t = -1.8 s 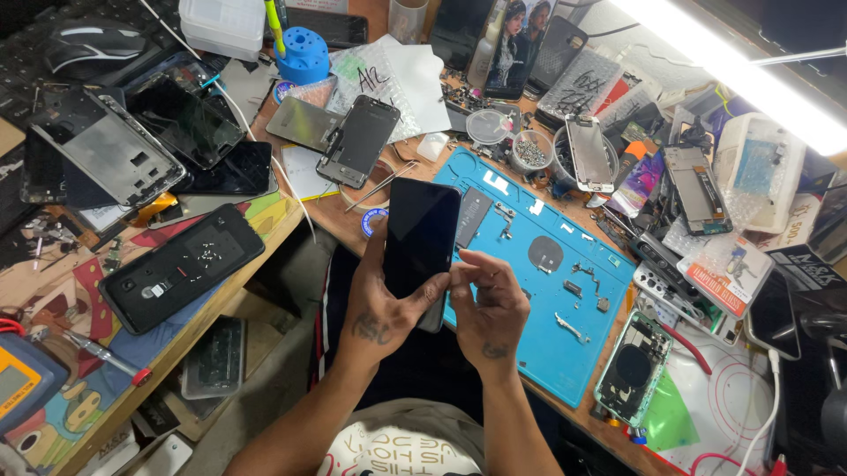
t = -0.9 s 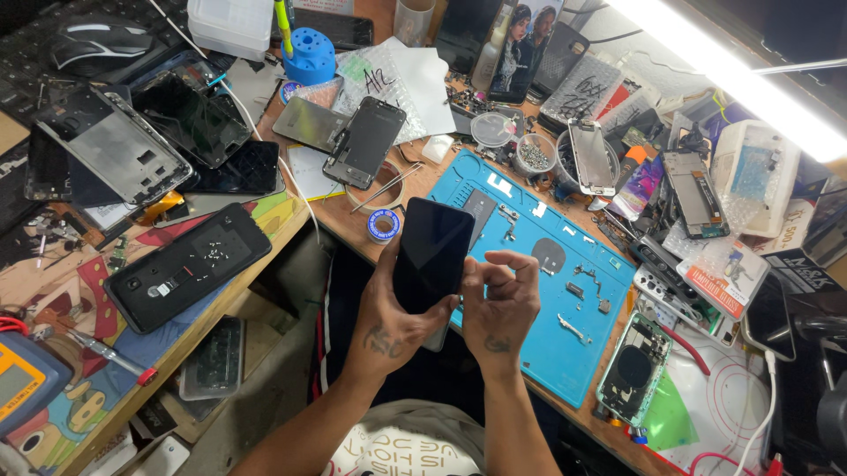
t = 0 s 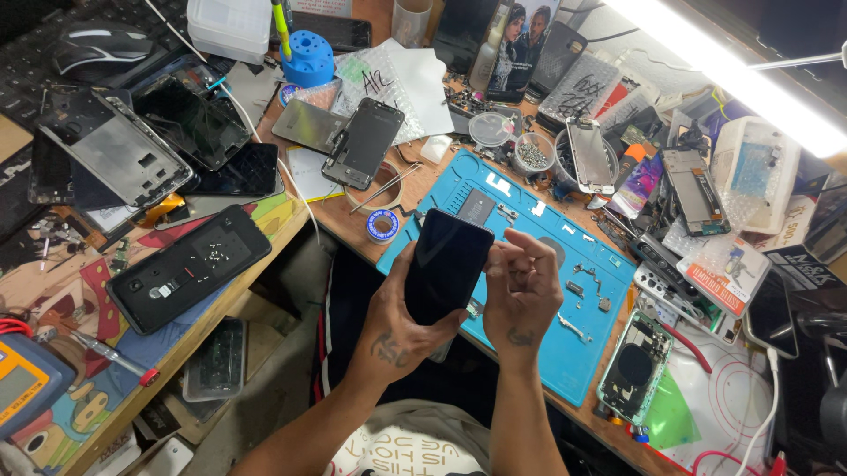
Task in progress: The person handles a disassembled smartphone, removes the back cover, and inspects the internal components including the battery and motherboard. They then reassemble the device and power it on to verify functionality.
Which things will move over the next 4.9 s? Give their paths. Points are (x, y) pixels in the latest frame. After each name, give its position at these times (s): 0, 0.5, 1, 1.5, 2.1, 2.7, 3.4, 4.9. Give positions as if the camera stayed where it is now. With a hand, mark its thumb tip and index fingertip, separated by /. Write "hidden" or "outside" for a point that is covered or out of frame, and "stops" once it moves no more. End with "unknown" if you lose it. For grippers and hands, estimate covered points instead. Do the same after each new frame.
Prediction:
black smartphone with dark screen: (447, 268) (450, 270) (452, 272) (448, 271) (460, 283) (467, 288) (471, 223) (416, 235)
left hand: (468, 317)/(432, 241) (472, 316)/(434, 239) (467, 322)/(430, 241) (442, 322)/(427, 232) (453, 329)/(456, 243) (453, 337)/(461, 248) (420, 249)/(346, 194) (435, 263)/(428, 247)
right hand: (495, 253)/(510, 237) (500, 249)/(510, 227) (501, 248)/(496, 232) (506, 262)/(497, 252) (508, 282)/(501, 254) (511, 267)/(514, 253) (551, 261)/(550, 231) (495, 277)/(498, 253)

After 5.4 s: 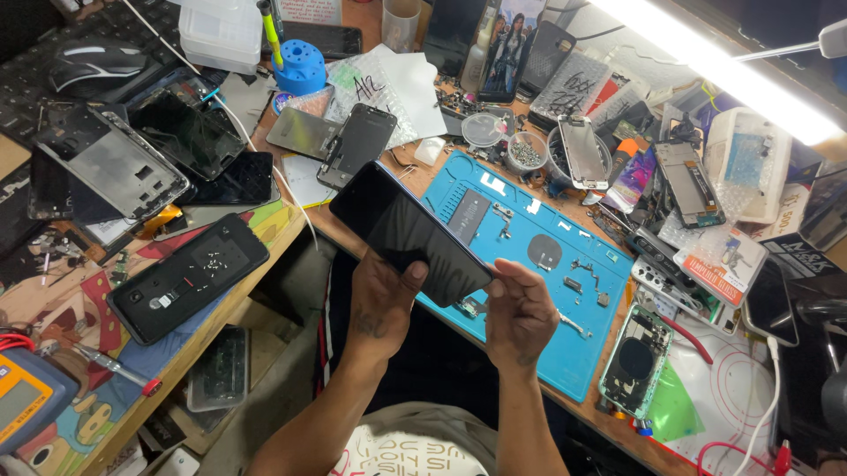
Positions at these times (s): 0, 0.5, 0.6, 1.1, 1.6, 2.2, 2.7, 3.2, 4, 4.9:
black smartphone with dark screen: (410, 235) (411, 235) (411, 236) (415, 234) (416, 234) (418, 237) (421, 245) (430, 254) (435, 265) (429, 257)
left hand: (428, 265)/(423, 242) (428, 265)/(413, 255) (427, 265)/(405, 266) (432, 263)/(423, 244) (431, 266)/(423, 240) (424, 265)/(425, 235) (428, 273)/(429, 242) (431, 282)/(433, 242) (433, 293)/(437, 256) (460, 310)/(391, 215)
right hand: (495, 284)/(501, 268) (491, 285)/(493, 272) (490, 283)/(491, 271) (496, 287)/(492, 271) (493, 284)/(489, 272) (478, 293)/(477, 264) (475, 288)/(474, 268) (476, 281)/(483, 269) (477, 276)/(482, 269) (461, 279)/(475, 262)

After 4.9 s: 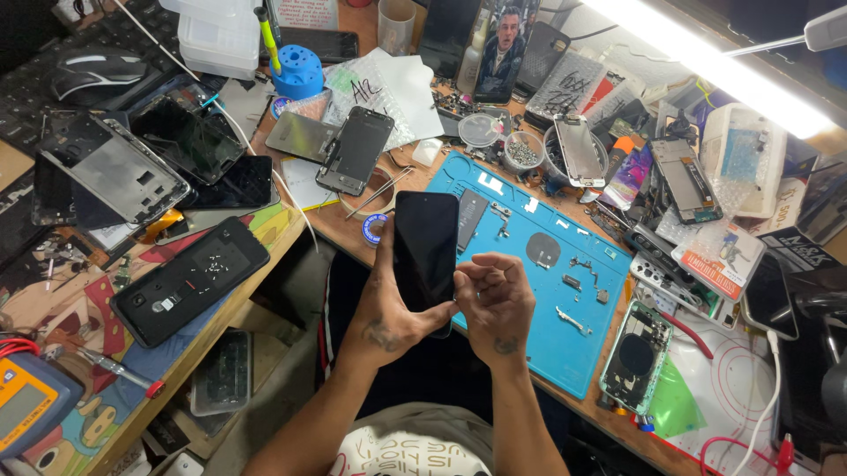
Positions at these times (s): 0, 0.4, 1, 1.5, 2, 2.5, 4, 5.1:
black smartphone with dark screen: (426, 255) (424, 258) (429, 261) (438, 266) (440, 269) (441, 274) stops
left hand: (457, 307)/(388, 214) (460, 300)/(384, 216) (460, 311)/(396, 221) (464, 320)/(399, 226) (466, 324)/(403, 228) (463, 335)/(407, 232) (458, 336)/(410, 237) (464, 339)/(414, 237)
right hand: (459, 277)/(473, 260) (458, 271)/(472, 263) (463, 266)/(474, 259) (475, 258)/(482, 256) (478, 253)/(481, 251) (483, 268)/(487, 216) (473, 258)/(477, 232) (483, 251)/(483, 233)

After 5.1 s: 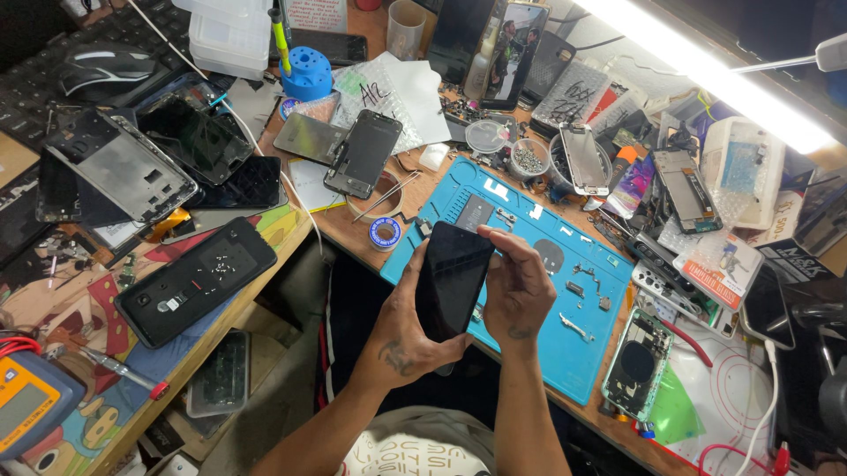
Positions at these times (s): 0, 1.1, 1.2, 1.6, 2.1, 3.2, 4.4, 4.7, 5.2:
black smartphone with dark screen: (453, 280) (457, 284) (458, 284) (430, 265) (431, 248) (465, 237) (460, 242) (459, 243) (450, 246)
left hand: (472, 342)/(423, 239) (469, 346)/(422, 243) (475, 343)/(424, 241) (458, 313)/(395, 222) (431, 277)/(402, 213) (439, 336)/(451, 259) (439, 330)/(445, 261) (440, 329)/(444, 265) (435, 285)/(430, 227)
right hand: (492, 255)/(493, 237) (505, 252)/(506, 249) (508, 252)/(510, 247) (492, 263)/(487, 241) (443, 292)/(454, 246) (439, 296)/(466, 238) (431, 299)/(467, 239) stops

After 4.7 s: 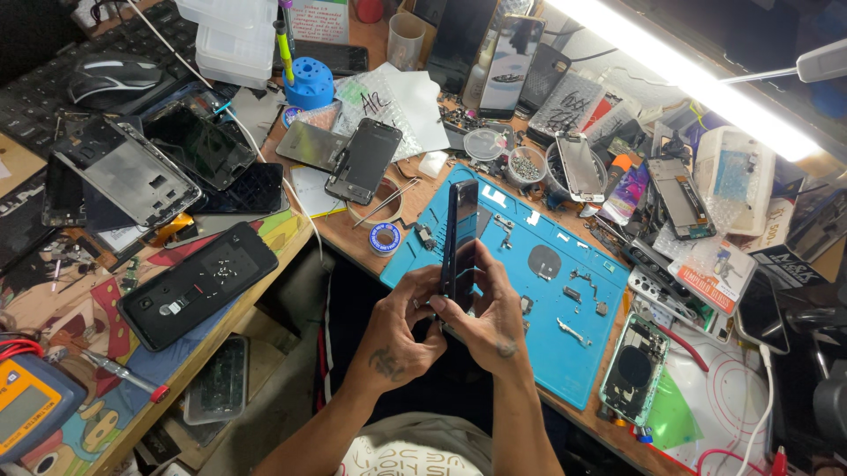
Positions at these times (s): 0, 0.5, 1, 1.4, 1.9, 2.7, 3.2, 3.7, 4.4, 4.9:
black smartphone with dark screen: (459, 247) (450, 250) (447, 253) (443, 254) (440, 255) (439, 256) (437, 257) stops
left hand: (441, 332)/(444, 269) (435, 288)/(431, 231) (430, 282)/(428, 238) (424, 270)/(419, 238) (425, 270)/(418, 242) (421, 275)/(413, 241) (420, 268)/(411, 243) (413, 267)/(409, 243) stops
right hand: (432, 303)/(470, 243) (427, 307)/(465, 243) (424, 312)/(465, 241) (423, 311)/(470, 239) (419, 312)/(468, 242) (413, 316)/(464, 241) stops

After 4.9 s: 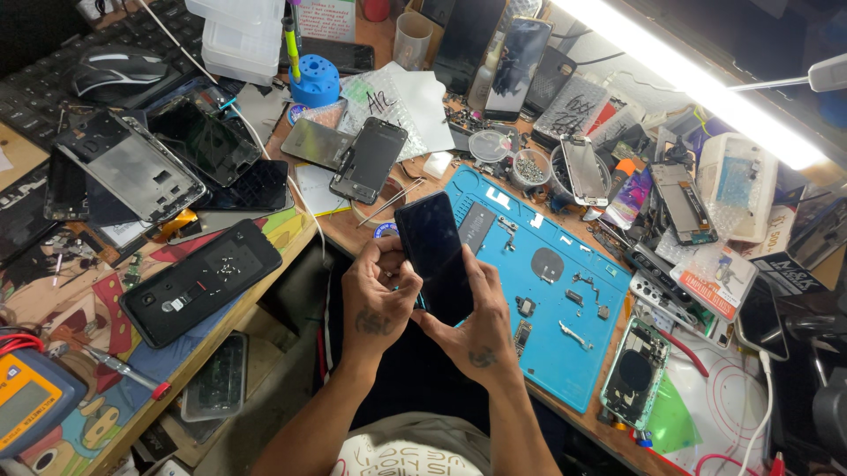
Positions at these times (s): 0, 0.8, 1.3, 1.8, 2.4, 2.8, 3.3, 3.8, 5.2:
black smartphone with dark screen: (435, 258) (435, 259) (434, 261) (429, 263) (426, 262) (430, 262) (439, 263) (445, 266) (458, 272)
left hand: (416, 266)/(409, 245) (413, 264)/(409, 245) (409, 250)/(399, 208) (401, 252)/(394, 214) (394, 249)/(391, 221) (397, 244)/(396, 212) (401, 238)/(405, 212) (402, 241)/(407, 230) (403, 251)/(413, 251)
right hand: (412, 315)/(465, 244) (414, 316)/(466, 245) (413, 320)/(466, 245) (408, 322)/(464, 247) (408, 323)/(461, 248) (414, 321)/(465, 246) (424, 323)/(474, 248) (434, 328)/(479, 251) (463, 333)/(482, 247)

